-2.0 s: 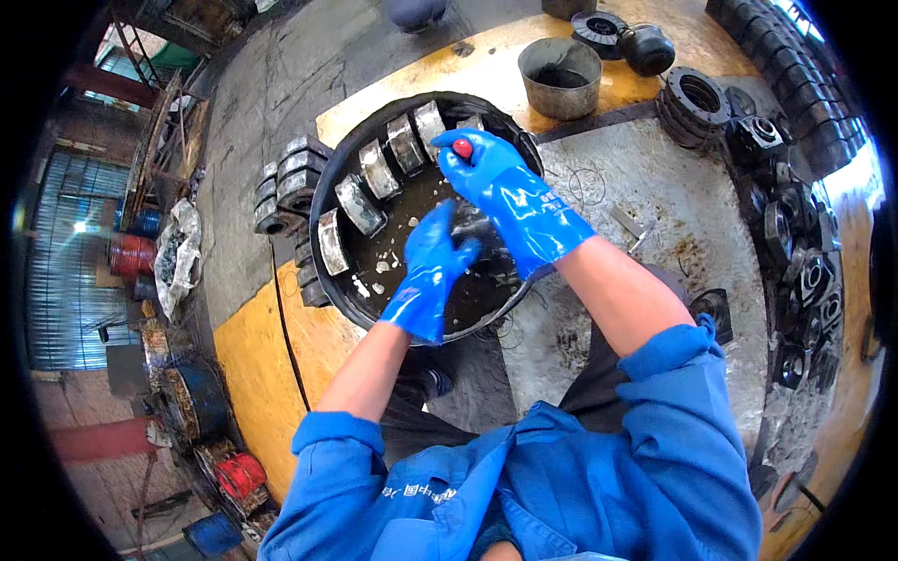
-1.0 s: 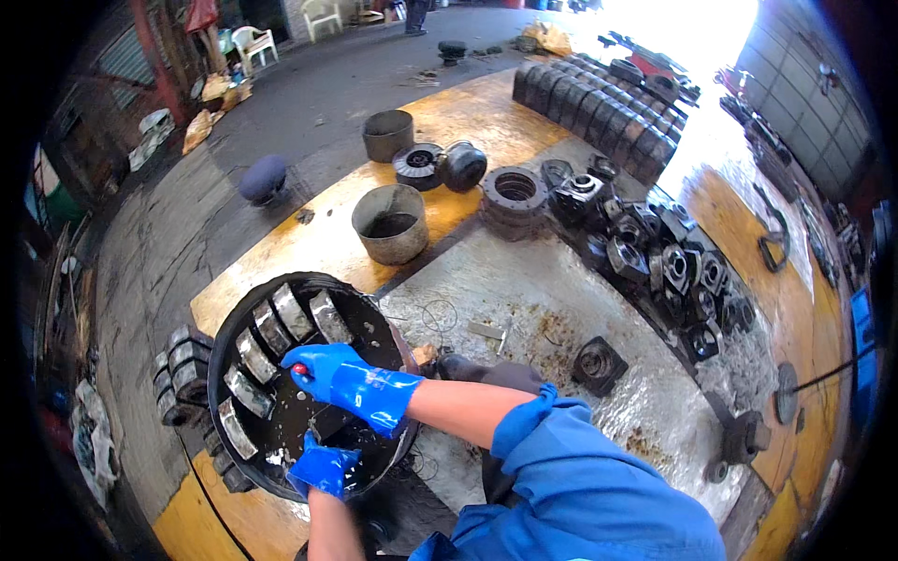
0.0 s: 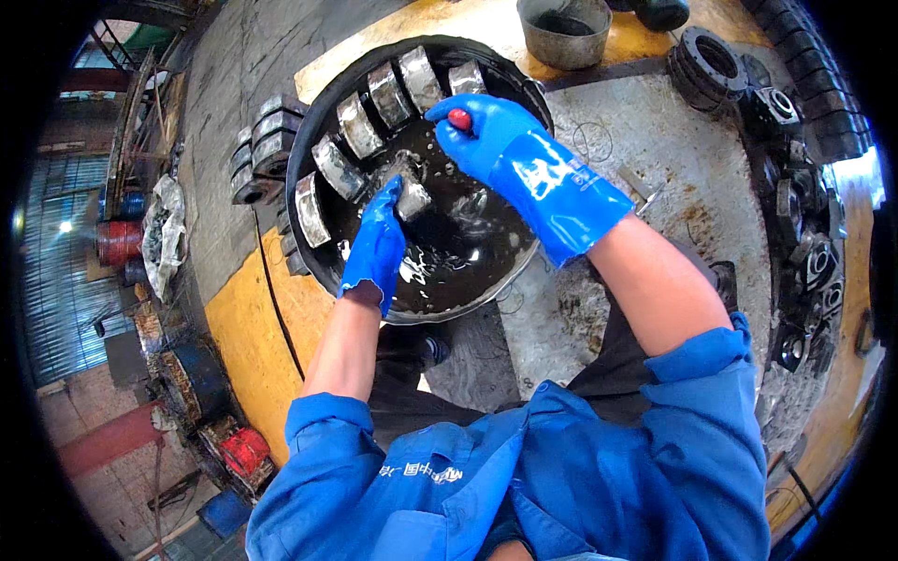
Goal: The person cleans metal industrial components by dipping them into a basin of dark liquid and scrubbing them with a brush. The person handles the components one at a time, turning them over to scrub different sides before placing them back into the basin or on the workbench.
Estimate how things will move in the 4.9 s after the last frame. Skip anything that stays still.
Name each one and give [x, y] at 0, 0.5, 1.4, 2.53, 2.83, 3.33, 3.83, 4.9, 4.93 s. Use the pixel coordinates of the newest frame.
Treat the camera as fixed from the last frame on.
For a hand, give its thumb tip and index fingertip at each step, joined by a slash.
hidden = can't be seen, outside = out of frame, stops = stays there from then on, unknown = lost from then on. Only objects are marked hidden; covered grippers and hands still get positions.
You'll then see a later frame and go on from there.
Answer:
metal bearing housing block: [408, 196] [404, 223] [415, 201] [416, 196] [400, 197] [403, 187] [393, 205] stops
brush with red-tipped handle: [457, 123] [427, 162] [461, 186] [453, 206] [448, 194] hidden hidden [413, 227] [415, 219]
left hand: [393, 178]/[411, 176] [382, 207]/[395, 204] [443, 222]/[394, 196] [432, 222]/[411, 194] [421, 207]/[410, 184] [402, 186]/[410, 177] [386, 199]/[399, 192] [383, 211]/[399, 205] [383, 210]/[398, 205]
right hand: [443, 134]/[437, 115] [416, 135]/[416, 133] [449, 171]/[456, 178] [460, 170]/[456, 183] [455, 196]/[450, 191] [454, 193]/[452, 184] [430, 196]/[427, 195] [405, 233]/[405, 224] [406, 228]/[408, 221]

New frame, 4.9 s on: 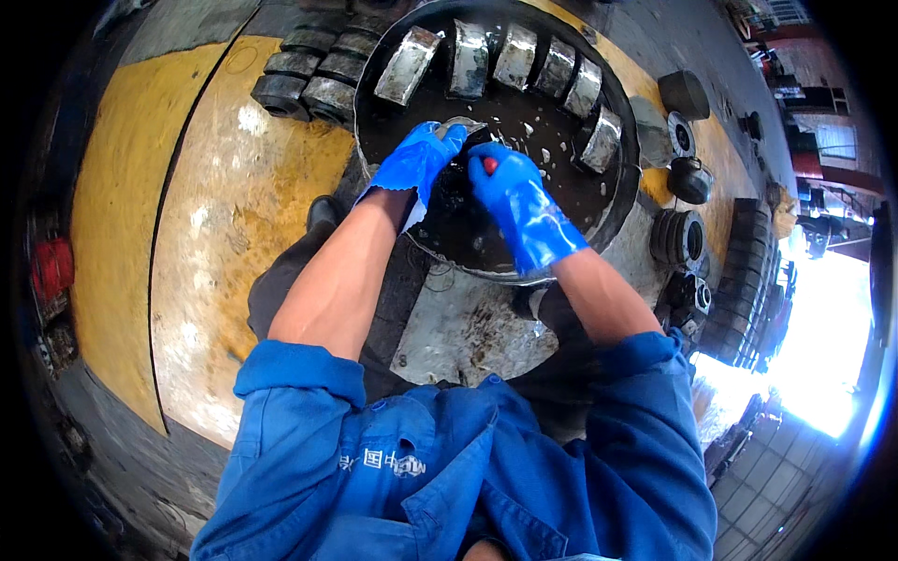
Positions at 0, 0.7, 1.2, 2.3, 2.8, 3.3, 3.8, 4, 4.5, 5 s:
metal bearing housing block: [460, 136] [461, 138] [459, 136] [465, 140] [474, 148] [473, 144] [467, 142] [471, 146] [480, 156] [500, 176]
brush with red-tipped handle: [487, 167] [496, 162] [484, 173] [501, 170] [500, 182] [477, 182] [467, 167] [481, 185] [487, 217] [551, 203]
left hand: [462, 132]/[461, 137] [463, 132]/[470, 138] [470, 131]/[468, 141] [480, 141]/[486, 138] [484, 152]/[464, 137] [476, 129]/[482, 139] [470, 127]/[468, 134] [469, 129]/[471, 137] [489, 147]/[461, 131] [517, 183]/[478, 148]
right hand: [474, 166]/[473, 160] [489, 162]/[476, 159] [470, 166]/[471, 161] [488, 167]/[488, 156] [517, 181]/[503, 171] [506, 175]/[494, 166] [491, 158]/[477, 152] [464, 197]/[453, 181] [483, 218]/[475, 203] [547, 209]/[542, 199]

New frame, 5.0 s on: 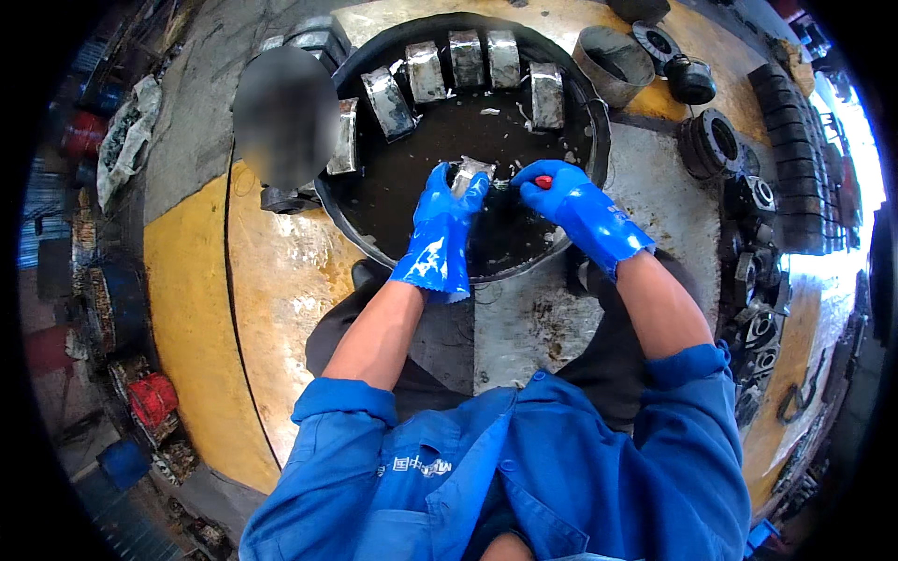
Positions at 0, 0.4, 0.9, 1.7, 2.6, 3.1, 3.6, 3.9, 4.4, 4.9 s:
metal bearing housing block: [471, 182] [465, 205] [473, 216] [440, 198] [454, 181] [428, 207] [437, 208] [445, 212] [453, 202] [436, 170]
brush with red-tipped handle: [525, 184] [518, 180] [518, 174] [512, 164] [518, 162] [497, 170] [511, 153] [513, 146] [515, 135] [516, 124]
left hand: [485, 182]/[444, 167] [471, 178]/[464, 178] [463, 178]/[470, 187] [404, 144]/[424, 159] [455, 217]/[415, 166] [424, 226]/[424, 196] [439, 214]/[395, 184] [432, 234]/[454, 173] [456, 231]/[447, 174] [444, 155]/[437, 158]
right hand: [523, 192]/[517, 183] [526, 186]/[525, 179] [526, 178]/[527, 173] [526, 175]/[524, 170] [533, 173]/[528, 166] [518, 182]/[509, 172] [530, 175]/[523, 164] [535, 173]/[528, 152] [533, 176]/[530, 163] [502, 127]/[497, 122]

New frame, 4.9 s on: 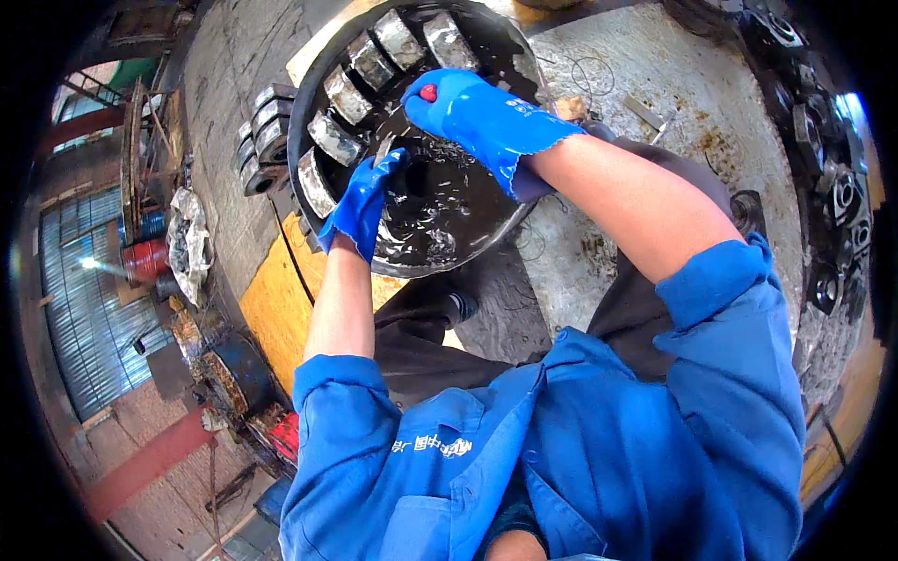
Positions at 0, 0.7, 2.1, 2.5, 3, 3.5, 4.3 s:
brush with red-tipped handle: [425, 98] [389, 212] [417, 175] [407, 162] [428, 167] [412, 167] [431, 159]
right hand: [408, 112]/[410, 107] [402, 223]/[385, 214] [418, 187]/[412, 179] [436, 194]/[421, 192] [456, 128]/[445, 141] [440, 135]/[429, 142] [451, 205]/[443, 200]

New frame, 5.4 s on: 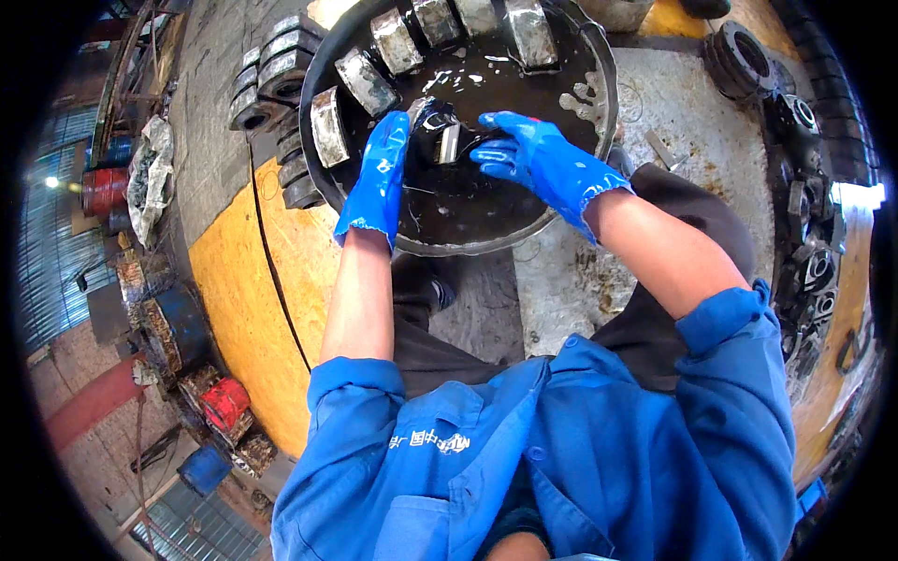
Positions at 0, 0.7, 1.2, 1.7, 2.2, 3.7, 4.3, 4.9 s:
metal bearing housing block: hidden hidden [435, 128] [473, 130] [453, 144] [467, 145] [473, 149] [474, 147]
brush with red-tipped handle: [462, 143] [454, 139] [480, 131] [509, 135] [501, 126] hidden [532, 107] [572, 124]
right hand: [493, 116]/[481, 117] [481, 195]/[467, 187] [473, 139]/[469, 136] [516, 142]/[519, 144] [515, 163]/[515, 156] [522, 193]/[527, 181] [542, 111]/[540, 102] [496, 141]/[502, 153]

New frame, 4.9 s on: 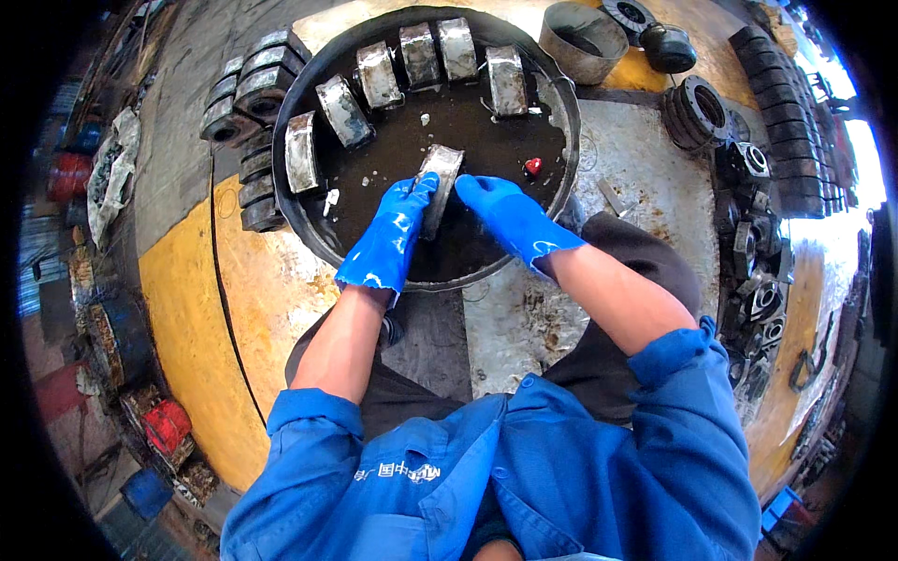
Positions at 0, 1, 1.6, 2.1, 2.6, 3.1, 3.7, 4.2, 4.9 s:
metal bearing housing block: [438, 188] [409, 162] [401, 188] [395, 233] [375, 257] [400, 266] [393, 260] [390, 258] [390, 253]
left hand: [432, 178]/[441, 188] [373, 122]/[393, 126] [353, 113]/[378, 135] [373, 162]/[354, 162] [353, 279]/[322, 187] [350, 233]/[345, 214] [348, 246]/[346, 224] [350, 232]/[344, 218] [346, 220]/[361, 218]
right hand: [462, 184]/[464, 196] [435, 147]/[439, 146] [436, 167]/[421, 158] [433, 205]/[397, 187] [393, 242]/[370, 229] [423, 279]/[386, 266] [499, 161]/[489, 143] [472, 165]/[462, 145] [390, 169]/[379, 169]

